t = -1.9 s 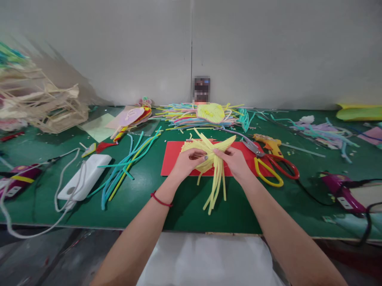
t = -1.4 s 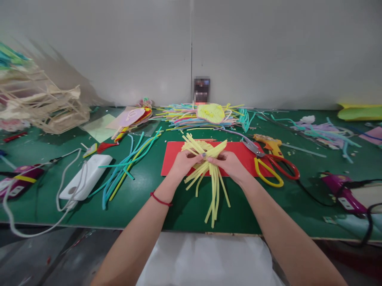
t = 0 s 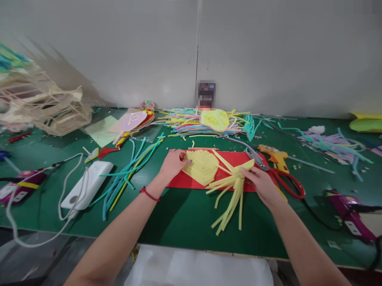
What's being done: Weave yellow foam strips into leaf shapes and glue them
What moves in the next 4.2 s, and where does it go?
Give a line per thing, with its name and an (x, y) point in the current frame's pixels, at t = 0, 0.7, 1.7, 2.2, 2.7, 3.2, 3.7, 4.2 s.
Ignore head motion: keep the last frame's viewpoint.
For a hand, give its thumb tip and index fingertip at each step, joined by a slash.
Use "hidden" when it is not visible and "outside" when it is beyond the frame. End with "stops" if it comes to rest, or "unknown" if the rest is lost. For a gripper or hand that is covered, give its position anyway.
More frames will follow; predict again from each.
bunch of long yellow strips: (236, 181) (245, 183) (215, 191) (216, 190) (217, 189) (217, 189) (217, 189) (216, 192)
yellow woven leaf: (202, 166) (205, 156) (202, 159) stops
left hand: (190, 162)/(187, 158) (196, 151)/(188, 146) (208, 200)/(208, 182) (209, 195)/(206, 179) (207, 191)/(206, 177) (209, 190)/(207, 176) (209, 193)/(209, 178) (206, 194)/(204, 176)
right hand: (239, 168)/(236, 168) (250, 168)/(243, 167) (217, 177)/(221, 180) (218, 173)/(223, 177) (221, 172)/(223, 175) (220, 172)/(223, 175) (220, 168)/(222, 169) (212, 173)/(211, 173)

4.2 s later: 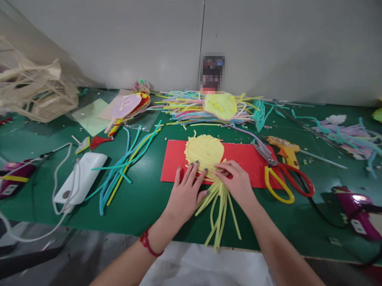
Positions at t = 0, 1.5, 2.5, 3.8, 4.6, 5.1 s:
scissors with red and yellow handles: (276, 166) (276, 166) (276, 166) (274, 165) (281, 182) (266, 172)
left hand: (208, 190)/(206, 170) (191, 172)/(197, 169) unknown
right hand: (216, 169)/(214, 168) (213, 174)/(213, 168) (211, 174)/(212, 169) (275, 179)/(281, 168) (279, 189)/(285, 188) (265, 179)/(268, 177)

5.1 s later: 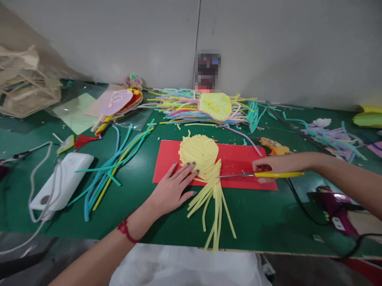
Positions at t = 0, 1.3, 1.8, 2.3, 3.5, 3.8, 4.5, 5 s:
scissors with red and yellow handles: (258, 174) hidden (251, 169) (248, 171) (247, 170) (245, 172) (245, 173) (250, 179)

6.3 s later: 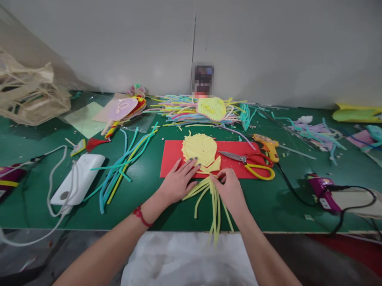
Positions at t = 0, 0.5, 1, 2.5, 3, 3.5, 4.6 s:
bunch of long yellow strips: (211, 187) (212, 187) (211, 187) (209, 159) (166, 101) (164, 112) (164, 112)
scissors with red and yellow handles: (249, 161) (249, 161) (249, 161) (249, 161) (249, 161) (246, 162) (249, 204)
right hand: (211, 174)/(218, 177) (211, 176)/(212, 176) (211, 173)/(211, 177) (211, 135)/(213, 137) (172, 99)/(171, 99) (240, 147)/(238, 146) (238, 174)/(240, 183)

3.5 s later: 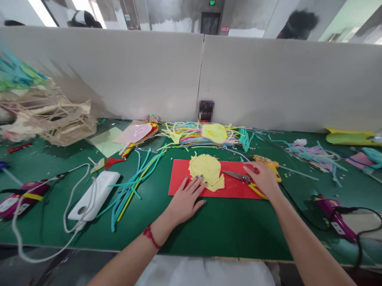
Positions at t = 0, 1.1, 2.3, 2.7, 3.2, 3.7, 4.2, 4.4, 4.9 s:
scissors with red and yellow handles: (250, 180) (258, 224) (256, 221) stops
orange hot glue gun: (269, 164) (269, 164) (269, 164) (269, 164) (269, 164) (281, 160) (294, 155) (296, 141) (221, 161)
left hand: (205, 202)/(206, 184) (205, 201)/(208, 185) (208, 183)/(212, 181) (212, 189)/(216, 181) (215, 196)/(219, 186) (215, 198)/(218, 187) (216, 198)/(218, 187) (193, 170)/(195, 170) (192, 168)/(191, 168)
right hand: (243, 166)/(242, 165) (244, 193)/(248, 203) (224, 172)/(227, 177) stops

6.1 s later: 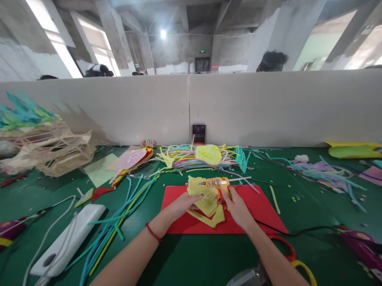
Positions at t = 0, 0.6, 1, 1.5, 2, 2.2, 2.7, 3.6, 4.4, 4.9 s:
yellow woven leaf: (203, 196) (194, 171) (190, 171) (192, 174) stops
orange hot glue gun: (220, 184) (237, 179) (233, 181) (232, 182) (233, 181) (234, 180) (236, 179) stops
left hand: (206, 197)/(207, 194) (192, 173)/(196, 172) (187, 174)/(187, 172) (189, 176)/(190, 174) stops
right hand: (221, 189)/(223, 194) (225, 188)/(237, 187) (224, 191)/(235, 188) (224, 193)/(234, 188) (225, 192)/(235, 188) (225, 191)/(236, 190) (228, 191)/(237, 186) (229, 190)/(240, 186) stops

